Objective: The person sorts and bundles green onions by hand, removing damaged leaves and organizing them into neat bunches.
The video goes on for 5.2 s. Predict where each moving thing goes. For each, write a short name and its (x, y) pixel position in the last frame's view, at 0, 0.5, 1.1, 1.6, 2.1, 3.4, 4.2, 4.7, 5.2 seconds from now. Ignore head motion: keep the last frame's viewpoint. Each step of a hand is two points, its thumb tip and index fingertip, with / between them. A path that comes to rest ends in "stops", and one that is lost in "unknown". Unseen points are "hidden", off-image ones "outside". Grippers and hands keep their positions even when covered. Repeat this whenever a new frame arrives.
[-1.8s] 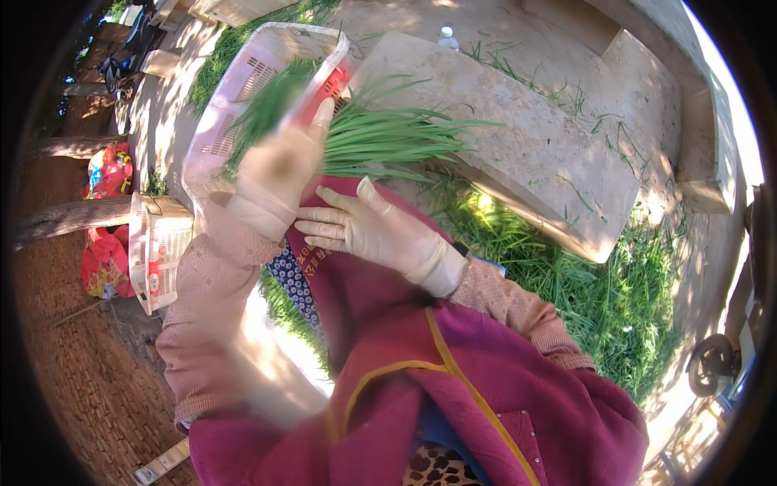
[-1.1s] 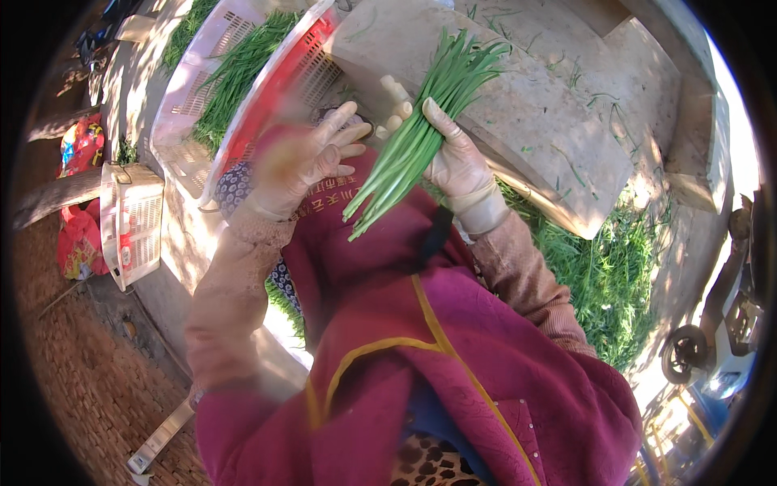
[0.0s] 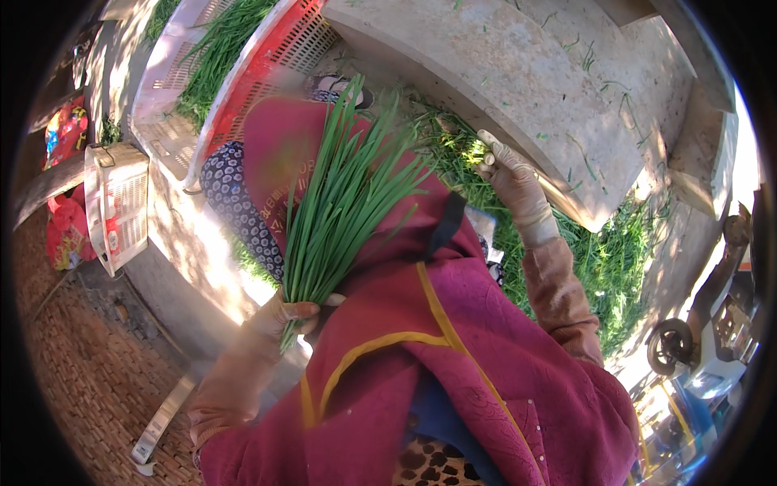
bunch of green onions: (340, 209) (341, 208) (332, 239) (238, 350) (331, 304) hidden hidden hidden hidden
left hand: (316, 311)/(330, 289) (321, 313)/(336, 281) (337, 304)/(347, 288) (241, 346)/(245, 332) (341, 298)/(344, 291) (213, 225)/(200, 220) (182, 140)/(174, 130) (273, 44)/(282, 38) (278, 13)/(301, 27)
right hand: (498, 148)/(481, 136) (415, 86)/(401, 100) (405, 73)/(397, 79) (406, 40)/(400, 51) (417, 105)/(421, 115) (294, 8)/(282, 8) outside outside (299, 5)/outside

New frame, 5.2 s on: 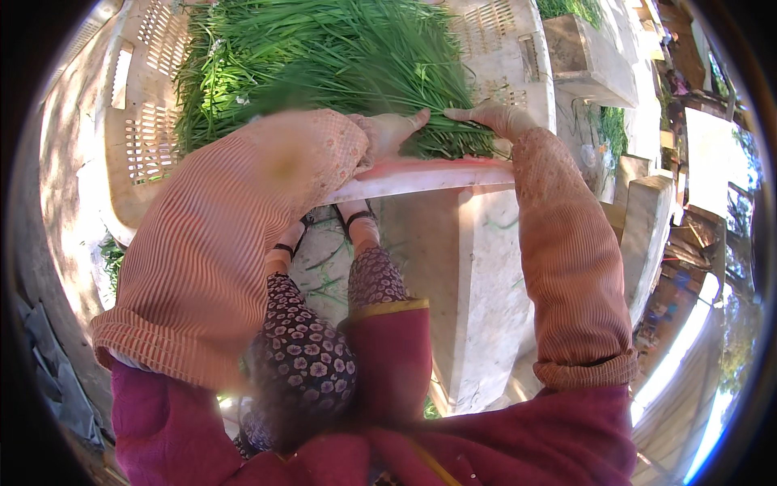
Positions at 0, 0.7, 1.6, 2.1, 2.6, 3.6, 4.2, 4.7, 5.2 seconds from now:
large bunch of green onions: hidden (346, 76) (334, 99) (327, 78) (333, 103) (324, 95) stops
left hand: (439, 115)/(416, 134) (356, 87)/(363, 101) (337, 104)/(343, 116) (336, 85)/(347, 104) (320, 109)/(324, 118) (332, 101)/(335, 118) (335, 107)/(339, 116) (332, 114)/(332, 122) (329, 106)/(330, 118)
right hand: (447, 115)/(456, 122) (336, 145)/(349, 129) (380, 92)/(389, 109) (335, 127)/(337, 125) (414, 93)/(423, 96) (355, 122)/(360, 130) (372, 108)/(358, 78) (399, 84)/(371, 74) (386, 84)/(401, 33)

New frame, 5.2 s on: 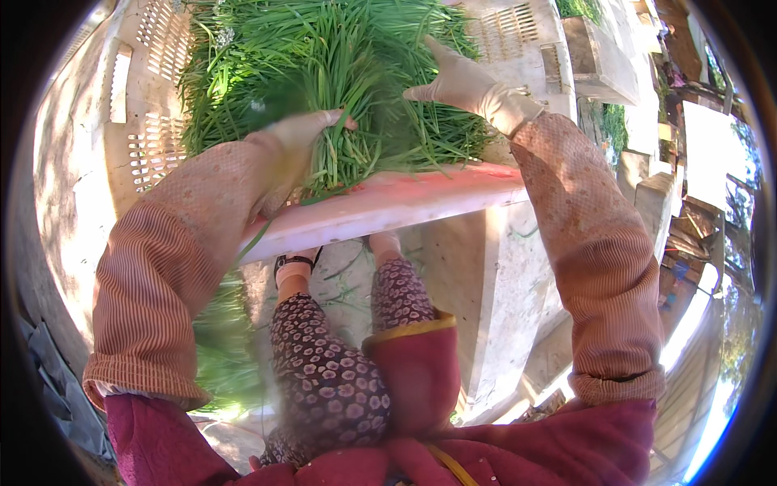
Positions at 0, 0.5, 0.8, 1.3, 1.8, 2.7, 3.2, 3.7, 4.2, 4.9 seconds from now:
large bunch of green onions: (340, 107) (334, 96) (330, 79) hidden hidden (556, 373) (550, 383) (557, 386) (549, 384) (537, 377)
left hand: (346, 116)/(347, 127) (350, 117)/(352, 124) (294, 90)/(307, 98) (85, 143)/(171, 97) (299, 267)/(409, 149) (490, 343)/(496, 301) (500, 323)/(488, 272) (472, 340)/(508, 304) (472, 338)/(505, 296) (478, 322)/(465, 275)
right hand: (406, 93)/(419, 38) (387, 104)/(390, 59) (391, 97)/(397, 54) (390, 103)/(393, 60) (549, 343)/(568, 256) (477, 346)/(466, 345) (478, 351)/(467, 350) (485, 378)/(483, 369) (558, 460)/(569, 454) (481, 369)/(481, 356)

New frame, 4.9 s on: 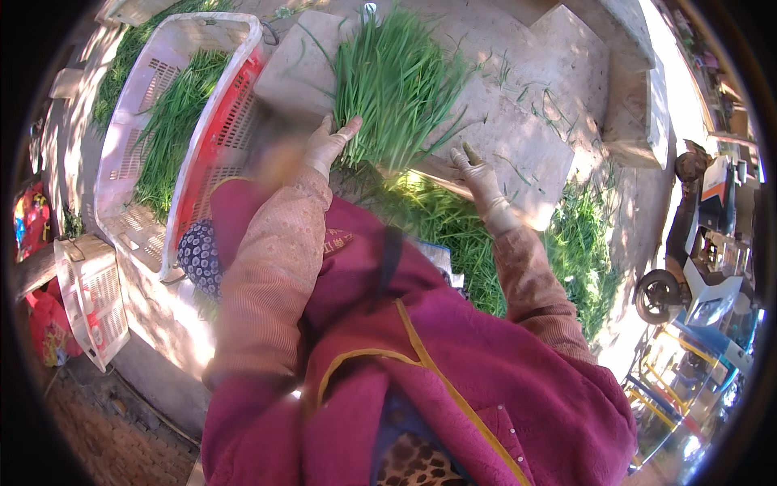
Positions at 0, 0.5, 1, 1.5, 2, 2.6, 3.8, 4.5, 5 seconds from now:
large bunch of green onions: (395, 91) (381, 78) (368, 82) (361, 76) (377, 74) (380, 87) stops
bunch of green onions: hidden (430, 79) (435, 99) (443, 116) (482, 149) (425, 142) (382, 203) (332, 192) (414, 154)
left hand: (359, 123)/(330, 113) (377, 130)/(370, 117) (381, 131)/(376, 118) (357, 135)/(355, 126) (368, 147)/(333, 89) (420, 185)/(421, 175) (362, 275)/(384, 238) (319, 268)/(345, 227) (423, 191)/(427, 183)
right hand: (452, 150)/(459, 141) (378, 118)/(384, 125) (411, 129)/(404, 133) (450, 146)/(428, 140) (467, 177)/(455, 176) (405, 204)/(397, 191) (468, 146)/(448, 156) (504, 162)/(483, 152) (443, 211)/(427, 199)

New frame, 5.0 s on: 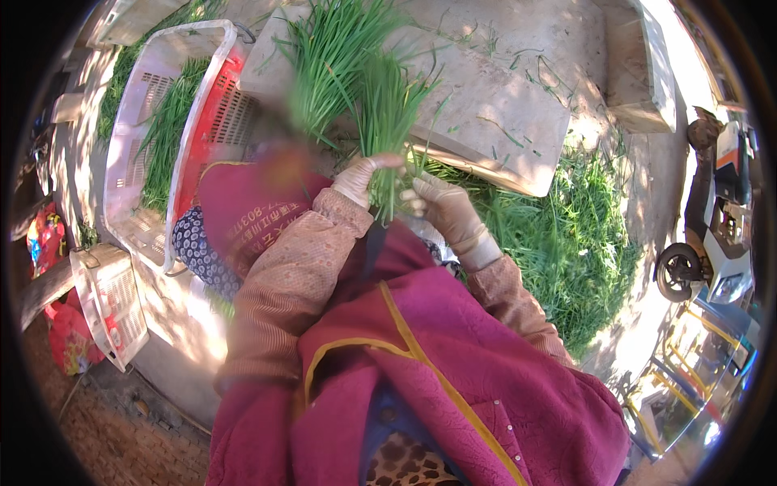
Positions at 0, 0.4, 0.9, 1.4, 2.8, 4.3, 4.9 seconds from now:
bunch of green onions: (386, 124) (402, 134) (440, 119) (466, 90) (332, 101) (292, 127) (290, 135)
left hand: (398, 160)/(405, 152) (405, 179)/(407, 164) (408, 180)/(403, 126) (423, 188)/(399, 90) (287, 84)/(299, 72) (235, 130)/(243, 117) (227, 142)/(232, 128)
right hand: (419, 177)/(404, 168) (391, 195)/(391, 188) (474, 130)/(436, 123) (448, 84)/(443, 77) (463, 132)/(450, 115) (433, 159)/(414, 176) (372, 133)/(370, 134)

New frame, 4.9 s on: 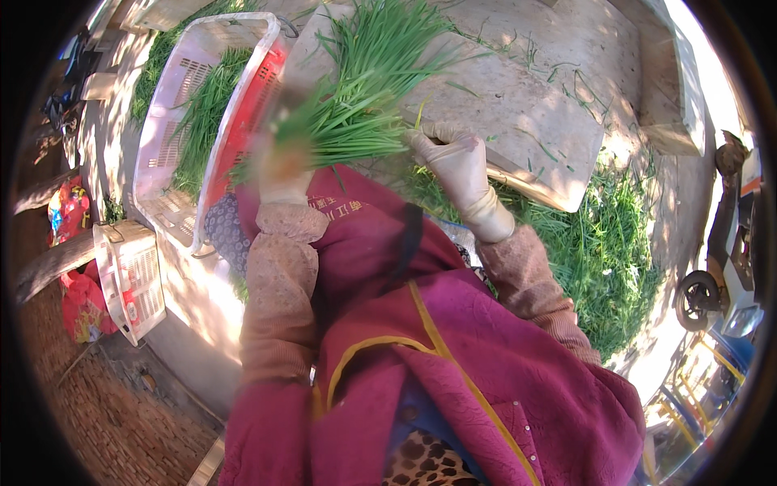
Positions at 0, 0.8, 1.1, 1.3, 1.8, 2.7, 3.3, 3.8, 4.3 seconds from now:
bunch of green onions: (330, 131) (315, 157) (311, 176) (294, 184) (291, 202) (298, 180) (295, 167) (324, 180) (316, 173)
left hand: (267, 133)/(273, 119) (250, 143)/(268, 122) (246, 148)/(265, 130) (238, 151)/(261, 131) (239, 168)/(255, 148) (272, 156)/(280, 136) (257, 145)/(270, 132) (291, 143)/(303, 136) (266, 144)/(282, 135)
right hand: (412, 135)/(410, 136) (383, 169)/(380, 163) (385, 200)/(386, 199) (444, 175)/(434, 179) (421, 146)/(410, 142) (360, 186)/(345, 170) (447, 125)/(447, 96) (394, 136)/(386, 127) (420, 152)/(416, 139)

